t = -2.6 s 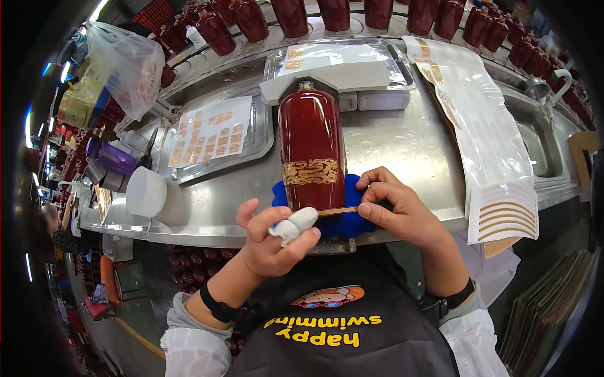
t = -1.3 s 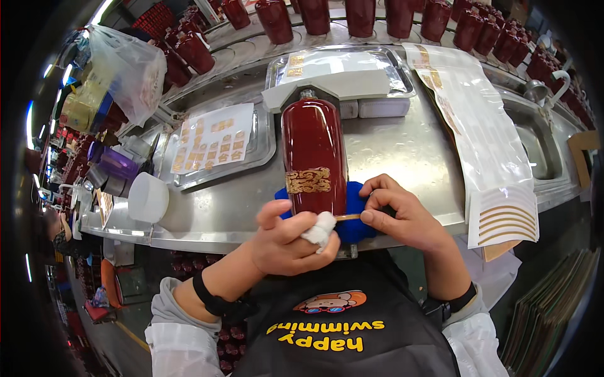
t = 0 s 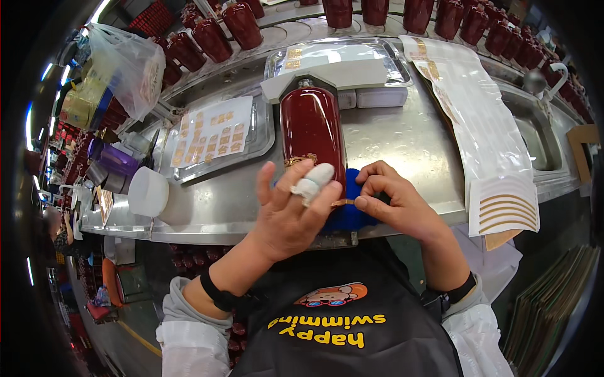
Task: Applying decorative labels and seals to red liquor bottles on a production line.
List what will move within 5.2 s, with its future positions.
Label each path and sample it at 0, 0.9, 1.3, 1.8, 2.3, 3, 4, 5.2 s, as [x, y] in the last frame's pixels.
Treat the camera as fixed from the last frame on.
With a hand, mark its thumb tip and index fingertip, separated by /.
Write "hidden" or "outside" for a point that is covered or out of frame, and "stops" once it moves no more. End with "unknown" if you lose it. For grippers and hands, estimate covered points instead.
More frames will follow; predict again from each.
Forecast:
thin gold strip decal: [343, 202] [341, 203] [335, 204] [334, 203] [335, 203] hidden [324, 202] [322, 204]
left hand: [329, 207]/[335, 198] [315, 225]/[324, 233] [310, 227]/[316, 230] [310, 224]/[318, 229] [312, 227]/[319, 230] [320, 225]/[336, 229] [323, 204]/[316, 171] [332, 204]/[301, 155]
right hand: [357, 206]/[366, 203] [357, 205]/[367, 203] [354, 204]/[366, 202] [353, 204]/[362, 201] [354, 203]/[365, 201] [367, 201]/[363, 192] [351, 191]/[358, 171] [357, 192]/[361, 174]

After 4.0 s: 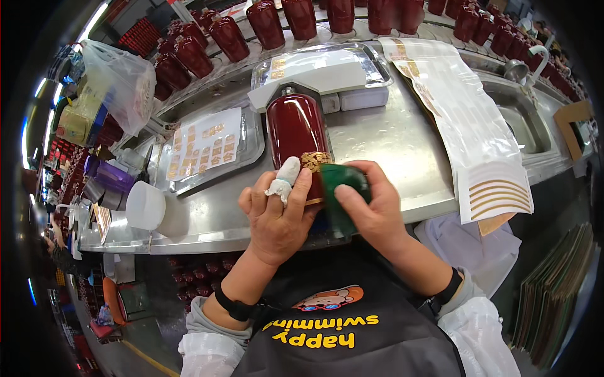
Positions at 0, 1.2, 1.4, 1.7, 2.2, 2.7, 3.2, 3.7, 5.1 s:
red liquor bottle with gold decoration: [298, 143] [304, 146] [301, 149] [303, 145] [303, 150] [301, 152] [301, 152] [303, 152] [274, 155]
thin gold strip decal: [314, 201] [314, 202] [306, 205] [306, 206] [314, 206] [311, 208] [309, 207] [325, 207] [266, 203]
green squeegee card: [342, 193] [351, 195] [347, 197] [334, 177] [351, 170] [344, 174] [349, 180] [362, 183] hidden
left hand: [315, 204]/[305, 171] [323, 203]/[289, 158] [315, 207]/[274, 163] [314, 207]/[284, 168] [320, 205]/[288, 160] [318, 212]/[274, 166] [314, 211]/[266, 164] [303, 226]/[313, 212] [245, 203]/[239, 186]
right hand: [339, 188]/[344, 169] [345, 190]/[348, 172] [343, 193]/[347, 173] [331, 173]/[334, 151] [350, 158]/[350, 142] [346, 158]/[349, 147] [341, 176]/[346, 160] [360, 173]/[362, 161] [322, 61]/[299, 70]

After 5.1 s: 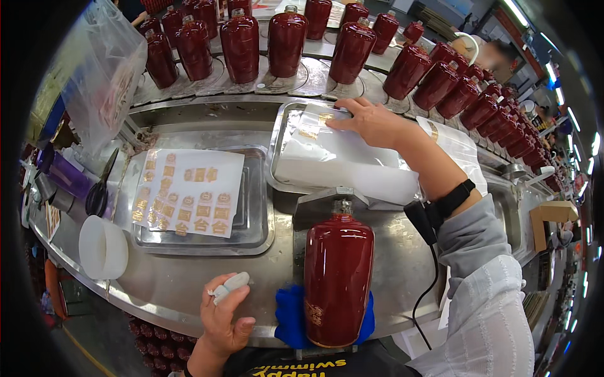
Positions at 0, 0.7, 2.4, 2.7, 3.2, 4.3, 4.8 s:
red liquor bottle with gold decoration: [338, 276] [338, 276] [338, 276] [338, 276] [338, 276] [256, 224] [247, 226]
thin gold strip decal: [332, 345] [332, 345] [332, 345] [332, 345] [332, 345] [251, 286] [234, 286]
square gold four-character decal: [326, 121] [332, 122] [331, 118] [328, 116] [329, 115] [234, 225] [234, 218]
left hand: [259, 319]/[247, 289] [245, 306]/[236, 281] [227, 279]/[225, 266] [227, 278]/[226, 266] [228, 275]/[226, 264] [245, 294]/[212, 222] [221, 206]/[222, 182]
right hand: [363, 126]/[331, 126] [361, 127]/[334, 127] [334, 115]/[340, 111] [333, 115]/[335, 110] [335, 110]/[337, 108] [256, 225]/[259, 217] [247, 211]/[256, 204]

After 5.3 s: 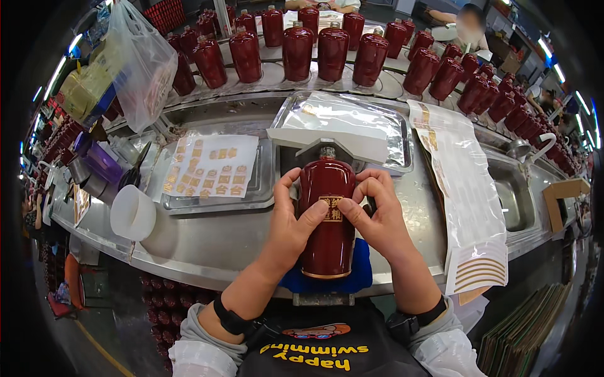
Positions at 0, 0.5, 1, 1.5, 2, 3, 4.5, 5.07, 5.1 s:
green squeegee card: hidden hidden [388, 219] [353, 250] [352, 248] [352, 249] [353, 249] hidden hidden
square gold four-character decal: [330, 209] [331, 203] [331, 204] [332, 200] [331, 197] [329, 197] [333, 199] stops
right hand: [340, 205]/[357, 202] [341, 203]/[356, 201] [387, 207]/[390, 183] [353, 231]/[357, 224] [354, 230]/[356, 222] [355, 232]/[358, 224] [355, 233]/[357, 226] [366, 219]/[350, 182] [363, 221]/[345, 187]

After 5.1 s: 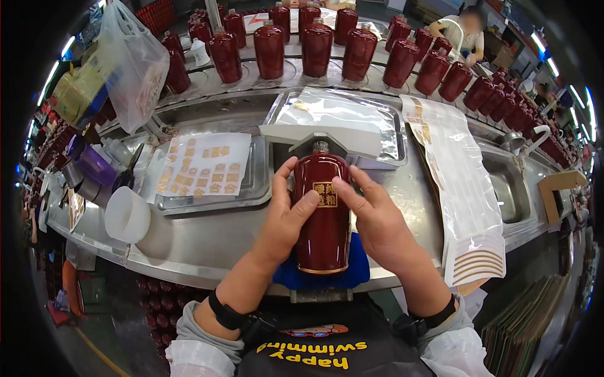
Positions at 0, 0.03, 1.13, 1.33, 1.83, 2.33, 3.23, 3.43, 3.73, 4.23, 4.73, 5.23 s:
red liquor bottle with gold decoration: [323, 211] [323, 211] [319, 205] [321, 201] [320, 226] [316, 208] [318, 214] [324, 221] [300, 238] [97, 328] [140, 270] hidden
thin gold strip decal: [322, 271] [322, 271] [331, 268] [328, 270] [320, 271] [327, 271] [320, 275] [327, 282] hidden hidden hidden hidden
green squeegee card: hidden hidden [371, 184] [380, 191] [310, 190] [368, 182] [344, 200] [393, 204] [403, 201] [249, 246] [230, 241] [259, 194]
square gold four-character decal: [325, 195] [325, 195] [323, 194] [324, 195] [322, 195] [319, 195] [320, 200] [330, 204] [320, 247] [107, 328] hidden hidden
left hand: [312, 190]/[297, 160] [314, 192]/[297, 161] [323, 260]/[316, 206] [339, 265]/[338, 210] [292, 234]/[271, 192] [324, 267]/[320, 215] [309, 138]/[326, 154] [324, 151]/[327, 162] [285, 171]/[280, 167] [77, 329]/[73, 325] [134, 264]/[129, 266] [170, 250]/[166, 248]
right hand: [358, 212]/[340, 176] [355, 214]/[335, 181] [364, 171]/[371, 164] [375, 179]/[382, 173] [312, 182]/[323, 170] [366, 176]/[372, 168] [338, 204]/[340, 189] [381, 203]/[387, 191] [405, 190]/[406, 178] [238, 229]/[224, 203] [233, 240]/[212, 218] [250, 192]/[252, 147]

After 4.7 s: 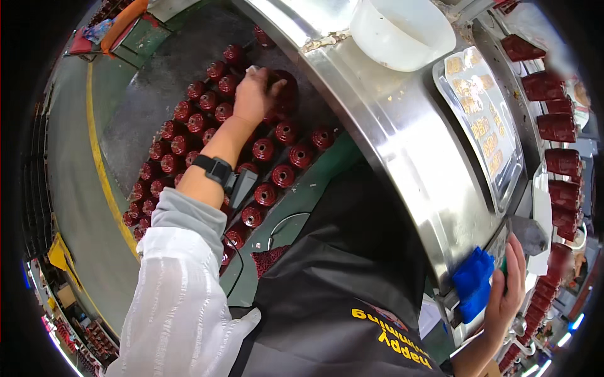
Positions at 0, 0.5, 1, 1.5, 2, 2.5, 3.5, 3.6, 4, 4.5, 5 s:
green squeegee card: [502, 270] [540, 294] [569, 267] hidden hidden hidden hidden hidden hidden hidden hidden
plain red liquor bottle: hidden hidden hidden [572, 144] [589, 187] [540, 315] [523, 275] [524, 278] [520, 269] stops
gold brand lettering decal: hidden hidden hidden hidden hidden hidden hidden hidden hidden [477, 65] [522, 90]
left hand: [284, 81]/[272, 76] [317, 109]/[312, 100] [412, 117]/[410, 106] [362, 149]/[361, 138] [295, 174]/[291, 167] [537, 305]/[541, 254] [463, 290]/[517, 245] [468, 289]/[523, 255] [495, 108]/[497, 101] [477, 66]/[482, 50] [522, 86]/[522, 82]
right hand: [503, 271]/[509, 246] [541, 289]/[551, 274] [574, 256]/[579, 240] [587, 153]/[589, 150] unknown

